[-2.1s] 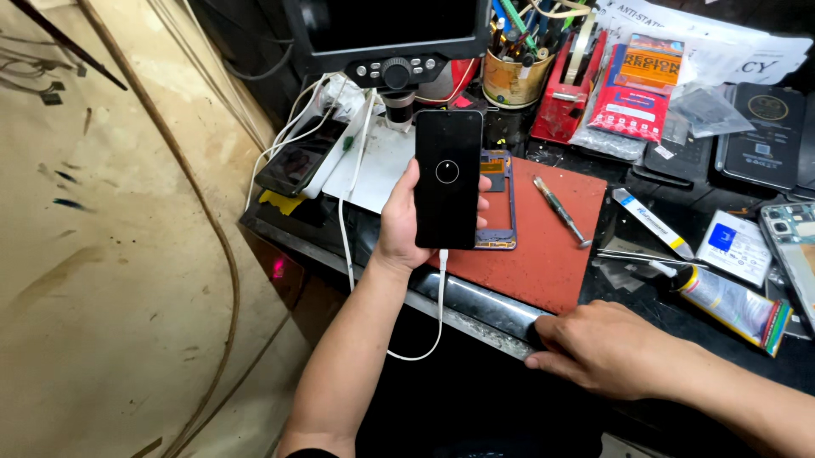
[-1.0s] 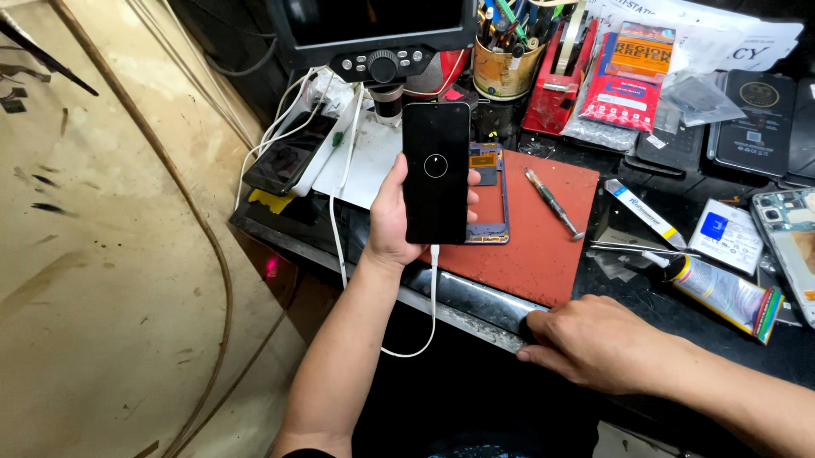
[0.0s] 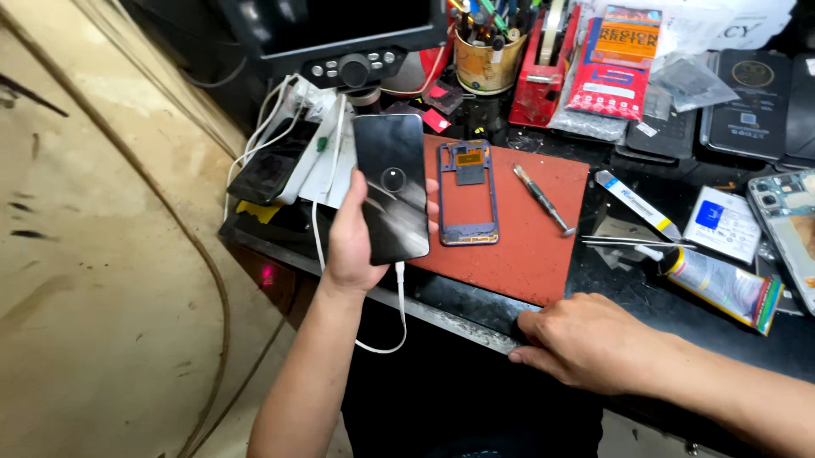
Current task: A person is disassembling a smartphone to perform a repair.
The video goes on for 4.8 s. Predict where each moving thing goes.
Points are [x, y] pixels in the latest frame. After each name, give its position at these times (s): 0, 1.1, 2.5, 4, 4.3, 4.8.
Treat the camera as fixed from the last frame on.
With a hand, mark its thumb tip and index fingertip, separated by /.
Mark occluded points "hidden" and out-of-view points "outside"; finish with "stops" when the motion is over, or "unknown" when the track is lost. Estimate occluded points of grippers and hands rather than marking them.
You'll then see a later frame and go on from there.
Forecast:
opened smartphone with orange flex cables: [392, 187] [515, 258] [508, 267] [510, 260] stops
white charging cable: [321, 258] [311, 292] [297, 275] [298, 273] [295, 263] [294, 271]
left hand: [358, 172]/[424, 175] [537, 296]/[527, 240] [523, 240]/[520, 237] [552, 181]/[566, 90] [499, 239]/[497, 175] [481, 315]/[462, 242]
right hand: [513, 359]/[545, 344] [542, 242]/[530, 248] [544, 241]/[534, 247] [553, 245]/[536, 236] stops

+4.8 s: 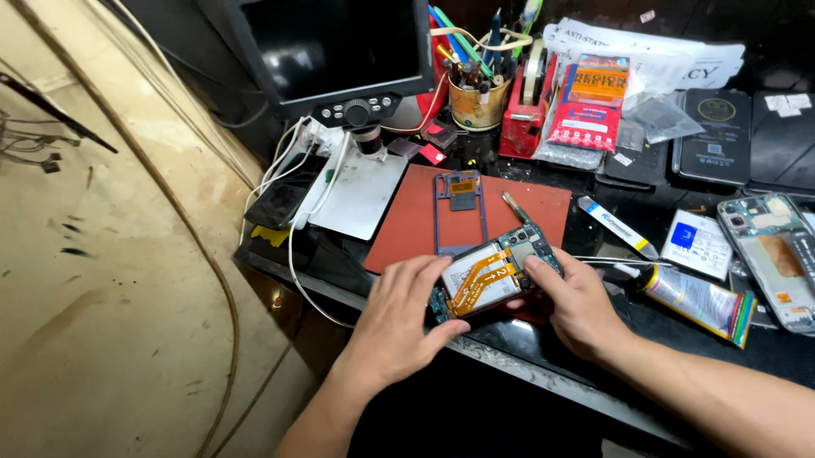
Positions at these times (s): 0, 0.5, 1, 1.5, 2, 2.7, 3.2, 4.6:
opened smartphone with orange flex cables: [493, 274] [490, 274] [489, 272] [491, 271] [488, 270] [489, 270] [485, 285] [481, 286]
left hand: [464, 326]/[446, 259] [462, 327]/[447, 257] [460, 329]/[441, 254] [422, 292]/[422, 256] [439, 292]/[445, 249] [442, 295]/[450, 263] [439, 308]/[446, 272] [428, 306]/[436, 264]
right hand: [529, 261]/[513, 255] [529, 260]/[519, 252] [531, 258]/[519, 254] [529, 259]/[520, 252] [530, 260]/[519, 255] [533, 260]/[522, 258] [518, 267]/[514, 265] [512, 280]/[511, 263]

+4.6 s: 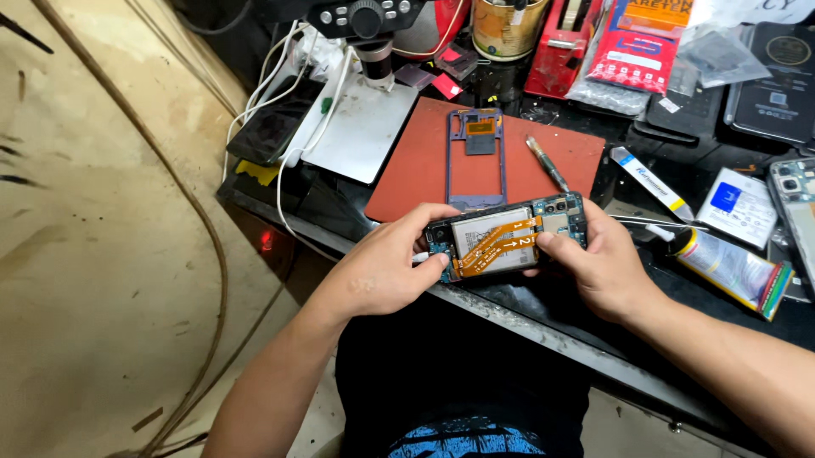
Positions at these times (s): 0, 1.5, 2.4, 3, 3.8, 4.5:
opened smartphone with orange flex cables: [503, 238] [511, 244] [511, 248] [505, 241] [506, 236] [509, 223]
left hand: [443, 258]/[453, 211] [456, 262]/[469, 216] [451, 268]/[465, 221] [447, 262]/[460, 213] [439, 256]/[451, 206] [470, 251]/[488, 214]
right hand: [537, 233]/[536, 214] [543, 226]/[544, 224] [545, 232]/[552, 240] [535, 229]/[534, 225] [536, 239]/[537, 222] [555, 220]/[541, 212]

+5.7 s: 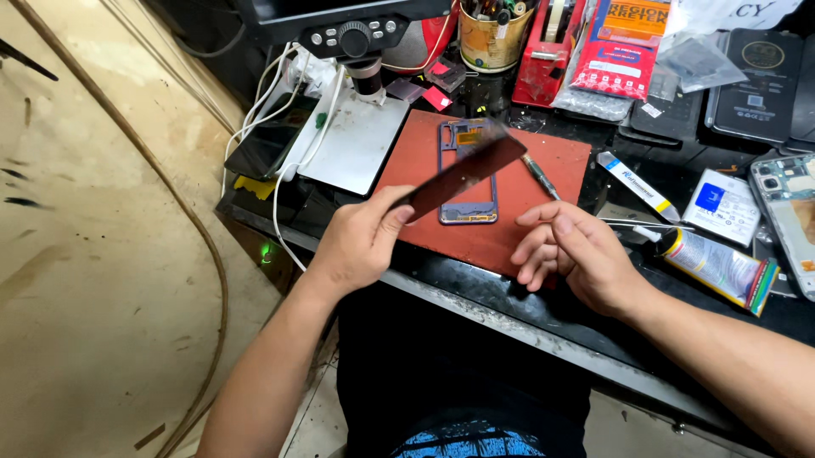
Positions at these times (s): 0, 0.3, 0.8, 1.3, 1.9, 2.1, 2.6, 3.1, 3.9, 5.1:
opened smartphone with orange flex cables: [458, 177] [474, 218] [491, 242] [495, 243] [503, 238] [502, 238] stops
white charging cable: [280, 237] [286, 239] [293, 224] [289, 229] [278, 245] stops
left hand: [407, 207]/[418, 196] [424, 232]/[440, 210] [451, 252]/[466, 238] [450, 263]/[462, 231] [413, 257]/[409, 234] [415, 258]/[412, 237] [426, 268]/[435, 267] [428, 263]/[438, 252] [423, 258]/[436, 247] [425, 275]/[435, 268]
right hand: [562, 220]/[522, 219] [575, 208]/[519, 224] [541, 224]/[524, 235] [531, 226]/[525, 226] [547, 223]/[539, 215] [546, 224]/[538, 216] [547, 223]/[538, 217] stops

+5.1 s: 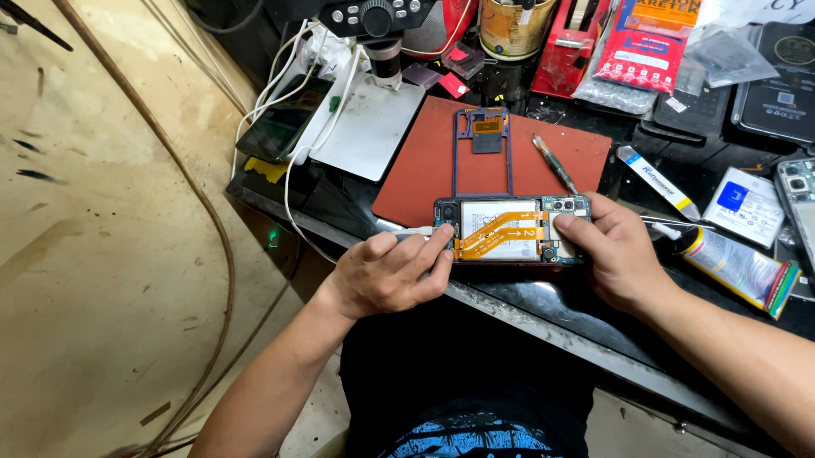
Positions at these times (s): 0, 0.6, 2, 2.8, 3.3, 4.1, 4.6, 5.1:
opened smartphone with orange flex cables: [511, 230] [511, 229] [503, 237] [506, 235] [507, 219] [510, 244] [505, 245] [501, 245]
left hand: [438, 263]/[448, 256] [430, 247]/[454, 249] [407, 251]/[423, 253] [407, 231]/[425, 230] [439, 229]/[438, 213] [409, 244]/[426, 231] [416, 244]/[427, 235] [415, 238]/[432, 234]
right hand: [558, 213]/[553, 215] [560, 213]/[556, 213] [558, 236]/[588, 209] [558, 238]/[552, 229] [555, 223]/[554, 212] [568, 267]/[571, 243] [558, 270]/[559, 250] [552, 262]/[553, 252]

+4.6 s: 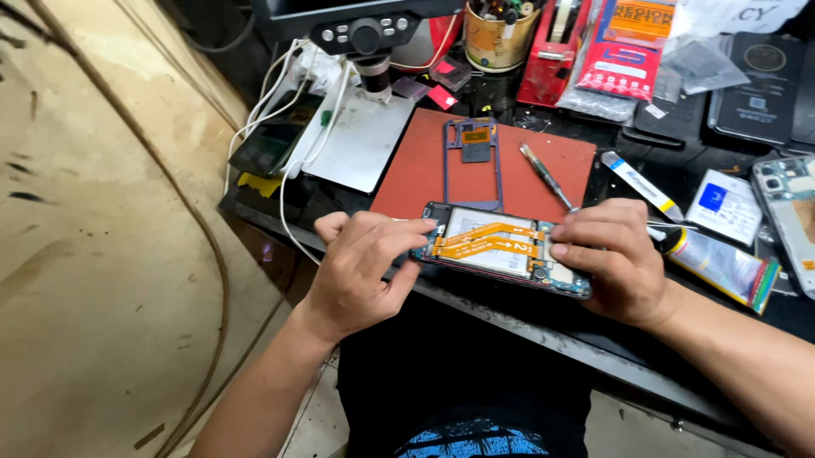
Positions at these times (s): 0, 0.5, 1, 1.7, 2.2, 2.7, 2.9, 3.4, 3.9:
opened smartphone with orange flex cables: [502, 248] [498, 248] [492, 251] [496, 261] [483, 243] [404, 191] [382, 169] [377, 163] [375, 163]
white charging cable: [287, 230] [290, 228] [287, 235] [288, 234] [282, 238] [266, 232] [260, 236] [259, 235] [258, 229]
left hand: [414, 250]/[426, 241] [414, 244]/[430, 239] [410, 242]/[425, 231] [447, 273]/[445, 247] [450, 283]/[459, 207] [391, 238]/[373, 168] [374, 216]/[349, 154] [375, 205]/[346, 157] [379, 202]/[350, 160]
right hand: [553, 271]/[553, 251] [548, 263]/[548, 253] [542, 265]/[540, 257] [569, 278]/[538, 261] [550, 263]/[535, 241] [571, 208]/[558, 196] [576, 200]/[559, 193] [617, 163]/[595, 165] [645, 183]/[628, 173]

